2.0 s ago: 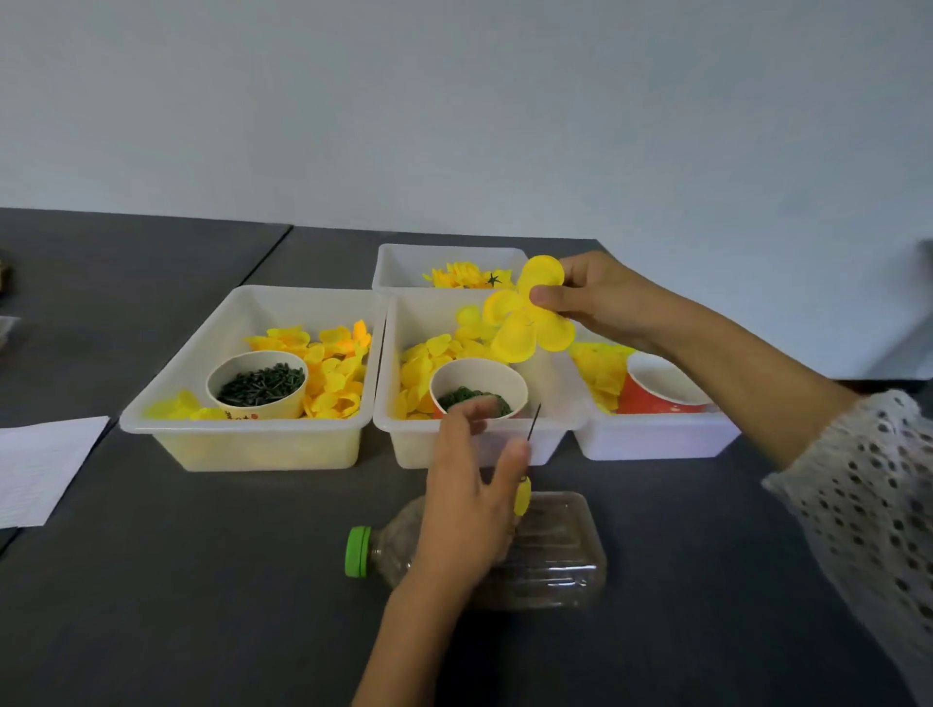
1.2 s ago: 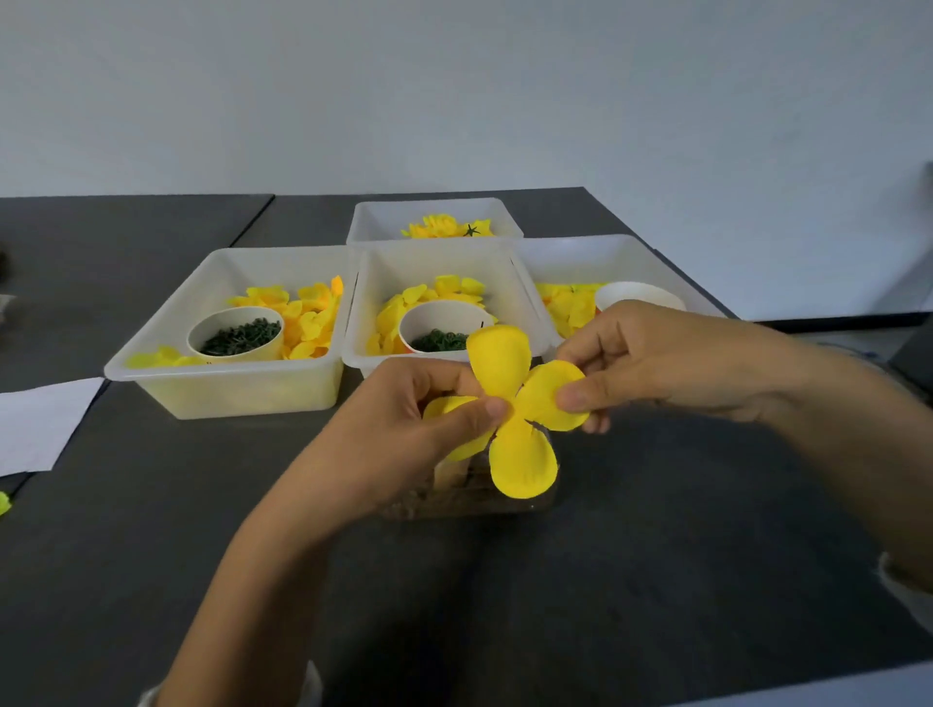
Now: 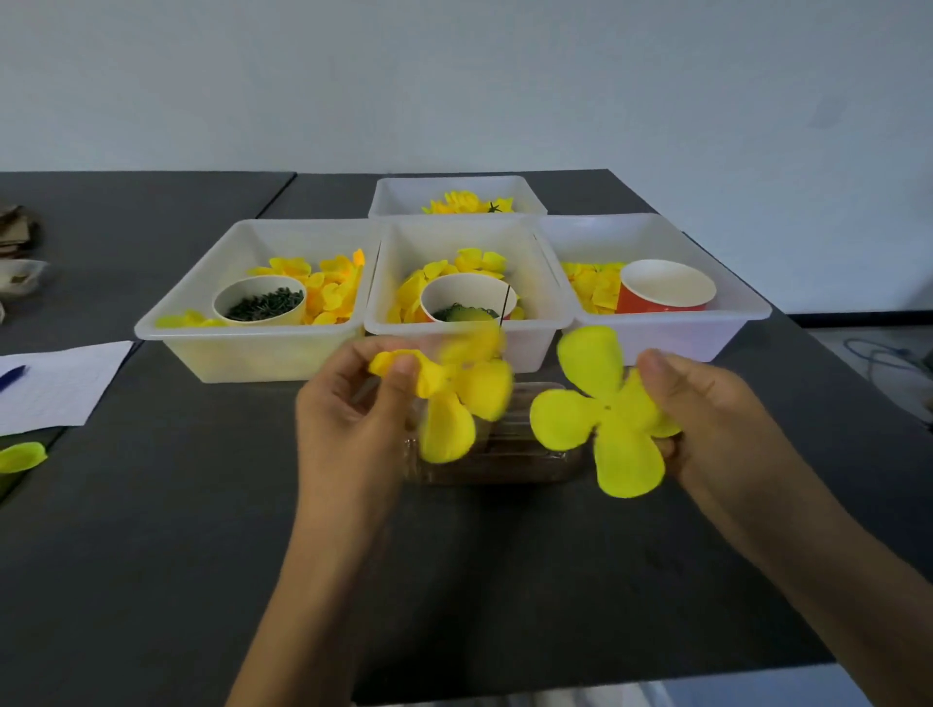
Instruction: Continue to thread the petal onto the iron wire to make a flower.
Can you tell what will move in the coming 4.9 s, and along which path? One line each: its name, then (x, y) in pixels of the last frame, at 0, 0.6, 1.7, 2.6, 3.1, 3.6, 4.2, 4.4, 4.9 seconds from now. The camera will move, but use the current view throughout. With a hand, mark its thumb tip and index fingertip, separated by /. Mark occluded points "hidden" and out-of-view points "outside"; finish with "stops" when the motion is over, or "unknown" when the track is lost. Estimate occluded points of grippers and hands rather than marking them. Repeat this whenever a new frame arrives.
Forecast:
yellow rounded four-lobed petal: (604, 410) (583, 334) (502, 286) (502, 295) (510, 304) (497, 365) (489, 363) stops
yellow rounded four-lobed petal: (449, 386) (429, 384) (458, 308) (445, 325) (455, 336) (434, 375) (481, 321) (485, 358) (497, 351)
left hand: (411, 357)/(421, 356) (377, 385)/(421, 398) (446, 245)/(427, 289) (451, 279)/(444, 306) (456, 291)/(451, 316) (445, 334)/(421, 354) (463, 332)/(487, 341) (464, 353)/(491, 361) (515, 360)/(533, 361)
right hand: (647, 352)/(634, 426) (624, 282)/(594, 318) (535, 269)/(523, 288) (538, 286)/(531, 320) (537, 303)/(528, 339) (529, 349)/(543, 377) (518, 321)/(518, 343) (518, 384)/(512, 399) (517, 370)/(509, 402)

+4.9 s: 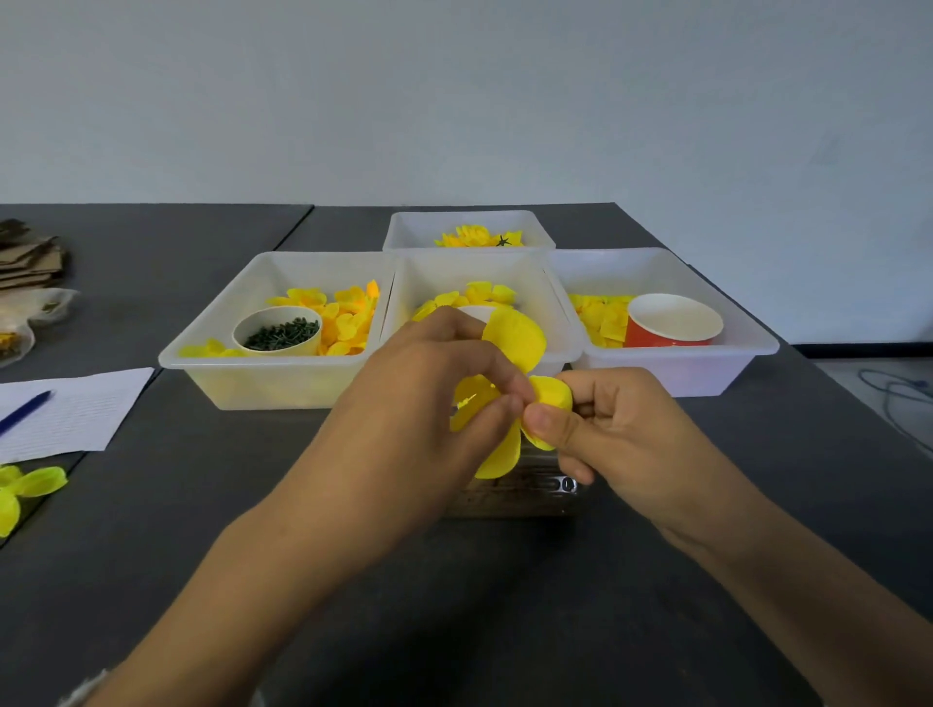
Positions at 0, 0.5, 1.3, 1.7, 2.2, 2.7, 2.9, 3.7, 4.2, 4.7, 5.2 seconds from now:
yellow rounded four-lobed petal: (507, 391) (505, 371) (519, 491) (524, 505) (517, 487) (511, 482) (502, 471) (564, 368) (598, 369) (503, 316) (528, 290)
left hand: (525, 400)/(543, 401) (482, 367)/(453, 322) (509, 434)/(487, 467) (525, 450)/(501, 485) (519, 448)/(485, 499) (494, 423)/(484, 385) (542, 472)/(511, 474) (393, 246)/(405, 259) (396, 304)/(367, 315) (429, 249)/(467, 323) (493, 293)/(511, 297)
right hand: (527, 410)/(519, 440) (542, 391)/(526, 420) (544, 481)/(549, 494) (546, 495)/(562, 516) (542, 484)/(554, 509) (516, 460)/(539, 490) (514, 439)/(541, 485) (612, 311)/(562, 368) (612, 318)/(651, 363) (538, 315)/(528, 312) (553, 310)/(566, 308)

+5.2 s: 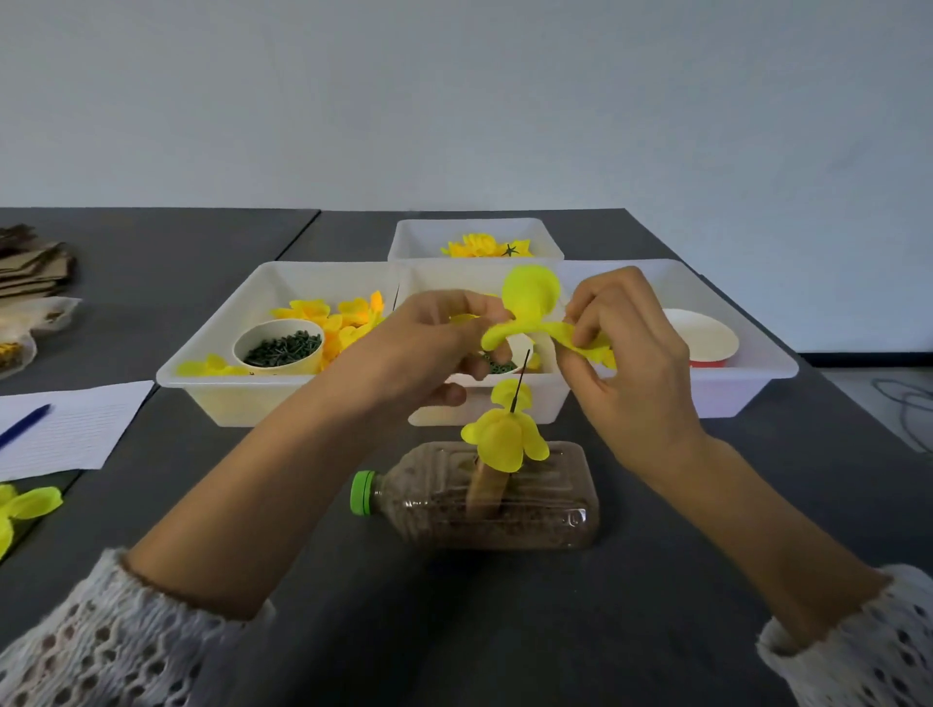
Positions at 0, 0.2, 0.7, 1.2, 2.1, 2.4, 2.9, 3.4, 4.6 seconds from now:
yellow rounded four-lobed petal: (536, 318) (529, 320) (534, 327) (521, 368) (527, 361) (530, 361) (520, 365) (521, 371) (511, 432)
left hand: (499, 321)/(519, 326) (484, 300)/(511, 304) (478, 297)/(514, 305) (481, 322)/(493, 328) (479, 314)/(497, 316) (489, 309)/(508, 313) (475, 324)/(499, 325) (474, 335)/(496, 333) (453, 317)/(467, 322)
right hand: (562, 338)/(577, 339) (600, 299)/(598, 315) (580, 347)/(584, 335) (569, 390)/(578, 379) (575, 388)/(584, 387) (573, 387)/(582, 384) (567, 373)/(576, 368) (562, 385)/(572, 382) (595, 347)/(604, 332)

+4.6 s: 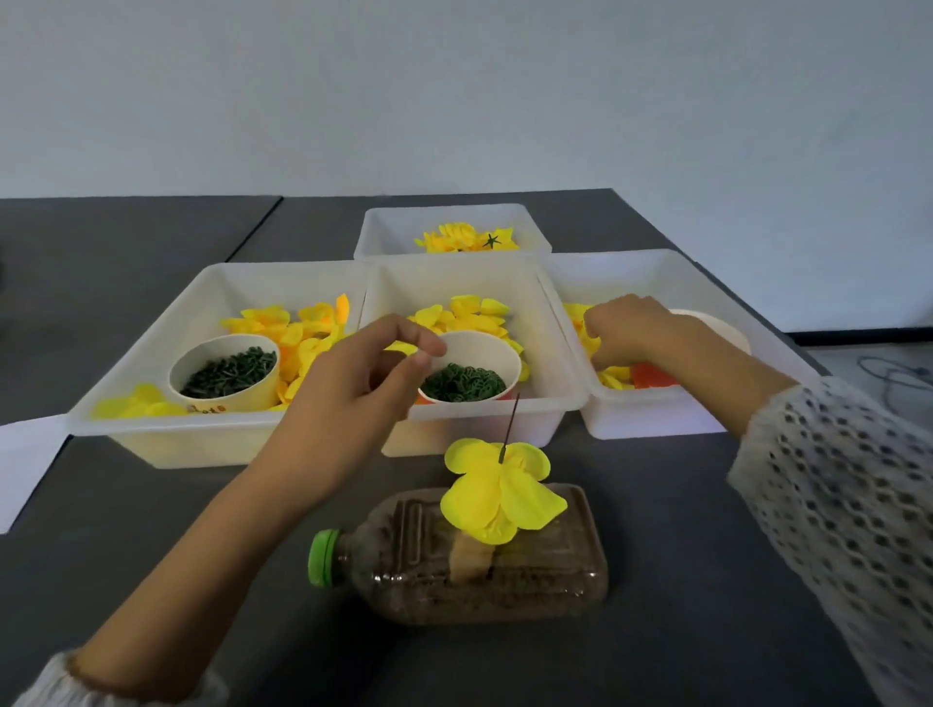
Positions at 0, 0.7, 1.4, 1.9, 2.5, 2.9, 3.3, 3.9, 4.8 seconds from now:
yellow pointed four-lobed petal: hidden (610, 297) (507, 357) (520, 348) (517, 403) (514, 406) (508, 410) (497, 479) (500, 483)
left hand: (422, 349)/(441, 354) (459, 372)/(469, 352) (500, 383)/(496, 418) (448, 313)/(452, 405) (464, 370)/(440, 429) (468, 386)/(446, 442) (458, 392)/(426, 441) (458, 448)/(434, 510) (422, 336)/(413, 386)
right hand: (591, 357)/(599, 339) (634, 274)/(640, 274) (586, 320)/(580, 383) (578, 335)/(593, 391) (566, 393)/(580, 441) (552, 396)/(576, 447) (551, 387)/(571, 437) (535, 463)/(569, 511) (593, 322)/(593, 311)

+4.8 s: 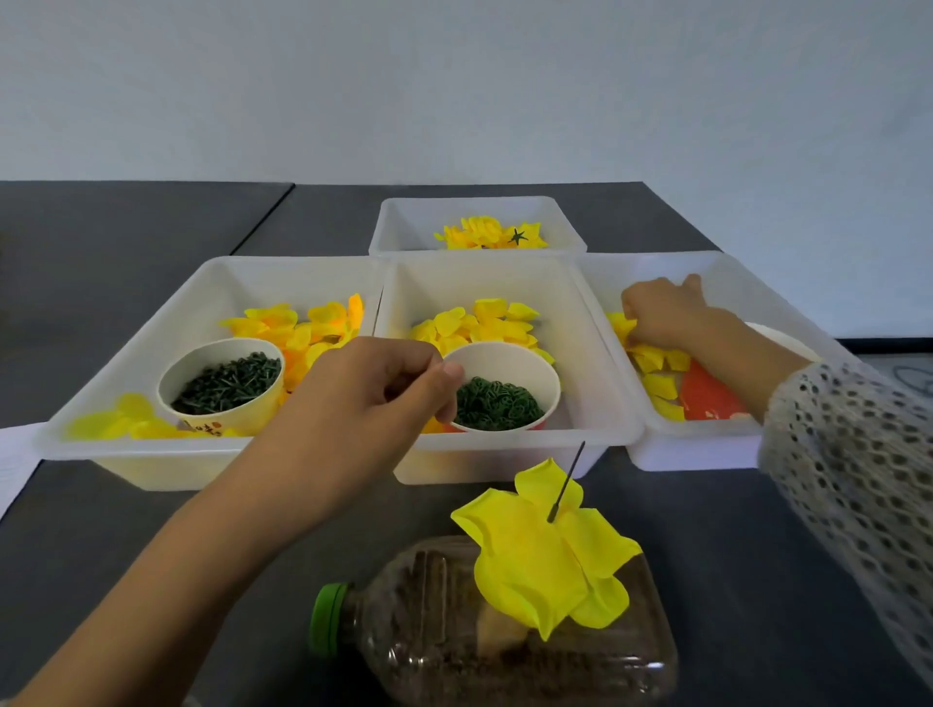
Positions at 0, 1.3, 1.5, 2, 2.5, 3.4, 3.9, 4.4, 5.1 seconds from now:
yellow pointed four-lobed petal: hidden (575, 417) (574, 425) (577, 451) (581, 464) (549, 539) (547, 547) stops
left hand: (457, 361)/(444, 423) (515, 379)/(466, 463) (508, 381)/(469, 453) (501, 442)/(500, 528) (515, 456)/(503, 541) (498, 538)/(461, 596) (425, 403)/(412, 463) (413, 372)/(412, 422) (461, 335)/(510, 400)
right hand: (635, 332)/(636, 320) (623, 358)/(641, 429) (614, 394)/(670, 472) (600, 395)/(625, 458) (607, 396)/(634, 451) (554, 487)/(583, 531) (672, 293)/(667, 299) (620, 325)/(625, 315) (646, 268)/(678, 319)

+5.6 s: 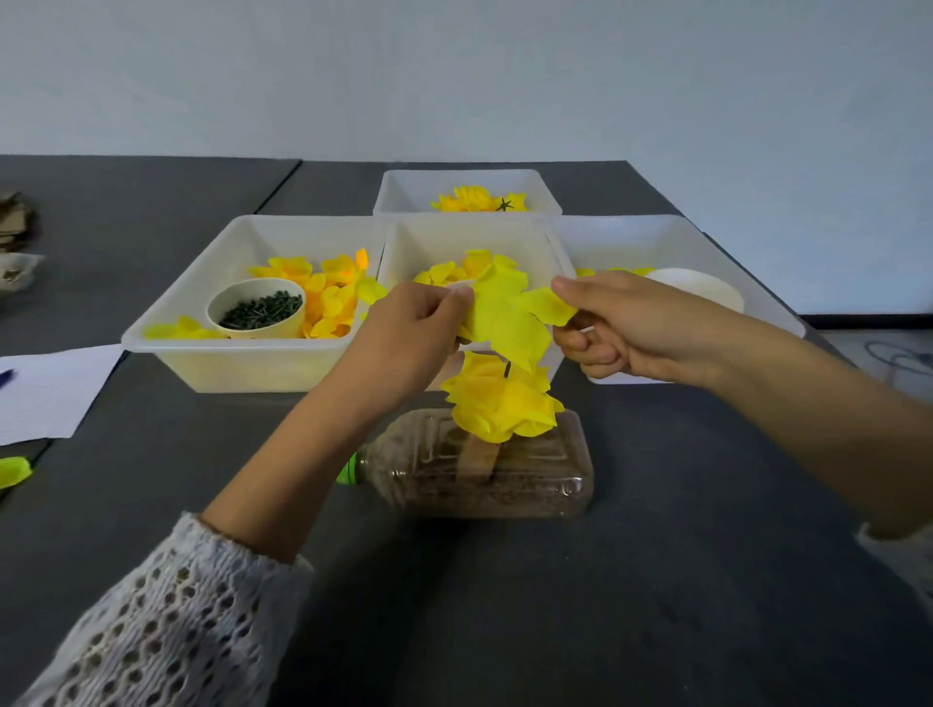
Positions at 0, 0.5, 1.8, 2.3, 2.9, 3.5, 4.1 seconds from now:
yellow pointed four-lobed petal: (512, 311) (506, 320) (507, 361) (502, 394) (520, 405) stops
green star-shaped calyx: hidden hidden hidden hidden hidden (665, 301) (548, 251)
left hand: (466, 284)/(442, 341) (462, 316)/(442, 362) (461, 338)/(437, 384) (462, 372)/(435, 410) (529, 418)/(541, 359) (525, 425)/(538, 364) (523, 421)/(535, 365)
right hand: (548, 282)/(560, 327) (538, 304)/(564, 339) (545, 340)/(551, 385) (530, 377)/(556, 414) (665, 313)/(664, 319) (672, 297)/(675, 311) (560, 231)/(579, 240)

